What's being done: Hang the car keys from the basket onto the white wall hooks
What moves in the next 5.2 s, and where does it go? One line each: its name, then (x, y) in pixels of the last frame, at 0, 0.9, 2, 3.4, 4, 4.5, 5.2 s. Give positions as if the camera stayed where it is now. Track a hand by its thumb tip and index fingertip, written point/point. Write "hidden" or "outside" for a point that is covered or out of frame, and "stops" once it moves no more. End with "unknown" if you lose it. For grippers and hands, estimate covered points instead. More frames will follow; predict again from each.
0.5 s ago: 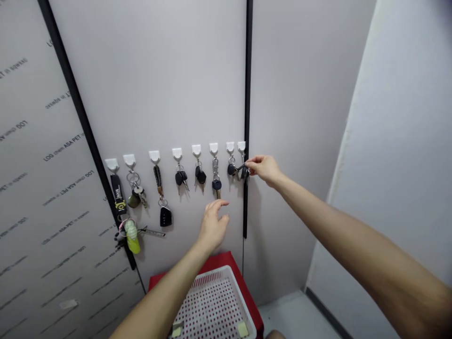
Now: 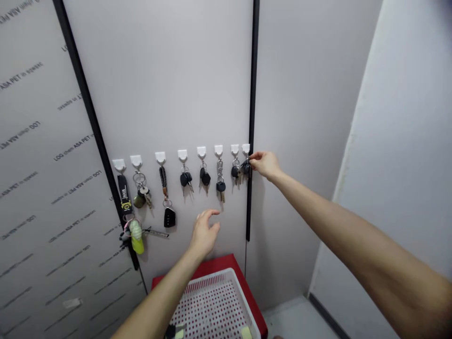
black strap keychain with neon yellow tag: (130, 218) (130, 218) (136, 224) (112, 219) (128, 226) (102, 235) (195, 293)
ring of metal keys with brass fob: (142, 193) (142, 193) (142, 193) (142, 193) (142, 193) (131, 198) hidden
black car fob with leather strap: (167, 202) (167, 202) (155, 203) (142, 185) (143, 192) (136, 193) (209, 273)
left hand: (216, 225)/(220, 214) (173, 220)/(147, 184) (137, 193)/(136, 193) (111, 171)/(109, 180) (133, 185)/(129, 190) (124, 185)/(122, 186) (192, 296)/(195, 274)
right hand: (252, 162)/(249, 160) (179, 220)/(191, 180) (150, 184)/(154, 188) (131, 164)/(132, 168) (132, 172)/(133, 178) (126, 178)/(126, 181) (204, 280)/(202, 285)

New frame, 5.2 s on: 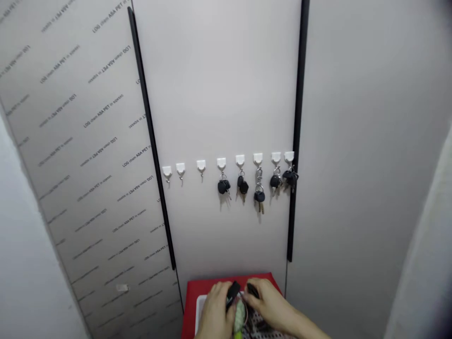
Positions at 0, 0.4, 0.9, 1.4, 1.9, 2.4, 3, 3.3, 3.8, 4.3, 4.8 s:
black strap keychain with neon yellow tag: (238, 311) (237, 311) (237, 311) (236, 312) (238, 327) stops
black car fob with leather strap: (252, 292) hidden hidden hidden outside stops
black-headed key bunch: (224, 186) (224, 186) (224, 186) (224, 186) (224, 186) (225, 188) (222, 164) (221, 154) (231, 155) (242, 313) hidden
pair of black-headed keys: (242, 186) (242, 186) (242, 186) (242, 186) (242, 186) (242, 186) (244, 172) (235, 172) (242, 179) (256, 319) hidden
keys on silver clasp chain: (259, 194) (259, 194) (259, 194) (259, 194) (259, 194) (259, 194) (259, 194) (259, 194) (259, 194) (259, 194) (269, 187)

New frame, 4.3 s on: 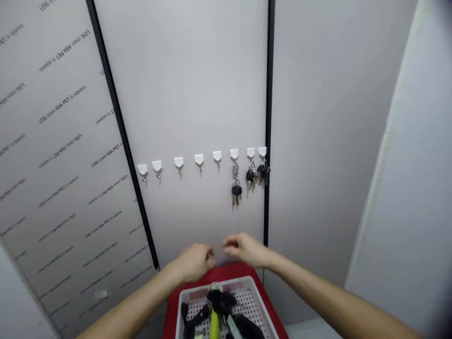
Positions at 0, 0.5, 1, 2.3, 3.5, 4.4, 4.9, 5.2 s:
black strap keychain with neon yellow tag: (214, 318) (214, 318) (214, 318) (214, 318) (214, 318) (214, 318) (210, 315) (204, 304)
keys on silver clasp chain: (237, 188) (246, 179) (227, 158) (229, 307) hidden hidden hidden hidden
small bunch of black and silver keys: (251, 175) (251, 171) (258, 166) hidden hidden hidden hidden hidden
left hand: (214, 261)/(215, 261) (248, 188)/(247, 190) (225, 153)/(228, 152) (226, 336)/(234, 318) (179, 202)/(189, 230) (202, 275)/(198, 289) (209, 336)/(211, 310) (202, 312)/(200, 297)
right hand: (228, 248)/(224, 249) (252, 175)/(251, 180) (263, 168)/(264, 170) (265, 173)/(265, 167) (217, 192)/(216, 220) (210, 283)/(218, 290) (219, 300)/(220, 306) (226, 317)/(222, 311)

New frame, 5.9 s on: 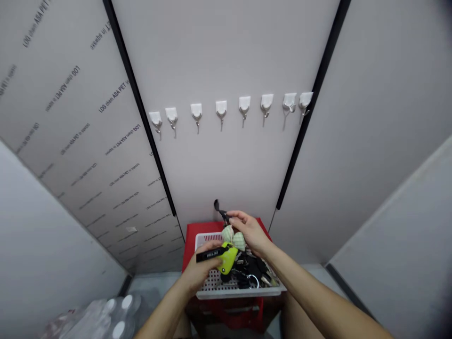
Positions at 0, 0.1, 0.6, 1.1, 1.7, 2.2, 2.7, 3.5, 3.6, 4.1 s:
black strap keychain with neon yellow tag: (229, 245) (225, 240) (209, 244) (175, 197) (172, 177) (167, 174) stops
left hand: (225, 259)/(226, 244) (217, 242)/(223, 235) (209, 213)/(212, 213) (160, 153)/(164, 155) (160, 133)/(156, 140) (164, 168)/(159, 158) (232, 258)/(230, 243) (213, 246)/(216, 237) (212, 246)/(215, 237) (211, 259)/(219, 257)
right hand: (230, 220)/(227, 215) (226, 224)/(224, 219) (218, 226)/(213, 225) (164, 172)/(166, 178) (158, 147)/(159, 157) (188, 180)/(185, 180) (246, 256)/(239, 249) (237, 251)/(232, 249) (233, 247)/(226, 246) (237, 251)/(233, 254)

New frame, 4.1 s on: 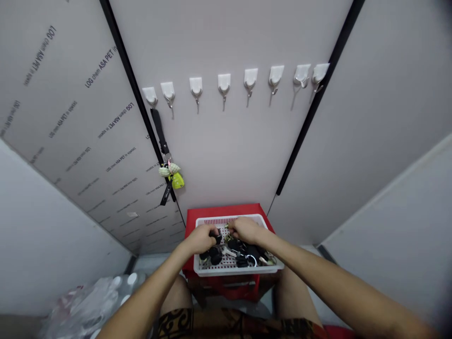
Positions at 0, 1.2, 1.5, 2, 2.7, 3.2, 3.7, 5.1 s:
ring of metal keys with brass fob: (230, 234) (187, 142) (172, 124) (175, 134) stops
black car fob with leather strap: (256, 252) (256, 252) (256, 252) (256, 252) (256, 252) (255, 241) (250, 238) (214, 210)
left hand: (211, 242)/(219, 240) (183, 143)/(180, 137) (168, 127)/(167, 117) (188, 173)/(189, 160) (218, 241)/(223, 239) (223, 240)/(229, 240) (233, 254)/(239, 249) (211, 200)/(216, 192)
right hand: (237, 234)/(233, 237) (186, 120)/(186, 120) (170, 102)/(168, 102) (200, 157)/(196, 157) (246, 228)/(242, 231) (254, 249)/(249, 237) (252, 255)/(246, 239) (215, 201)/(213, 202)

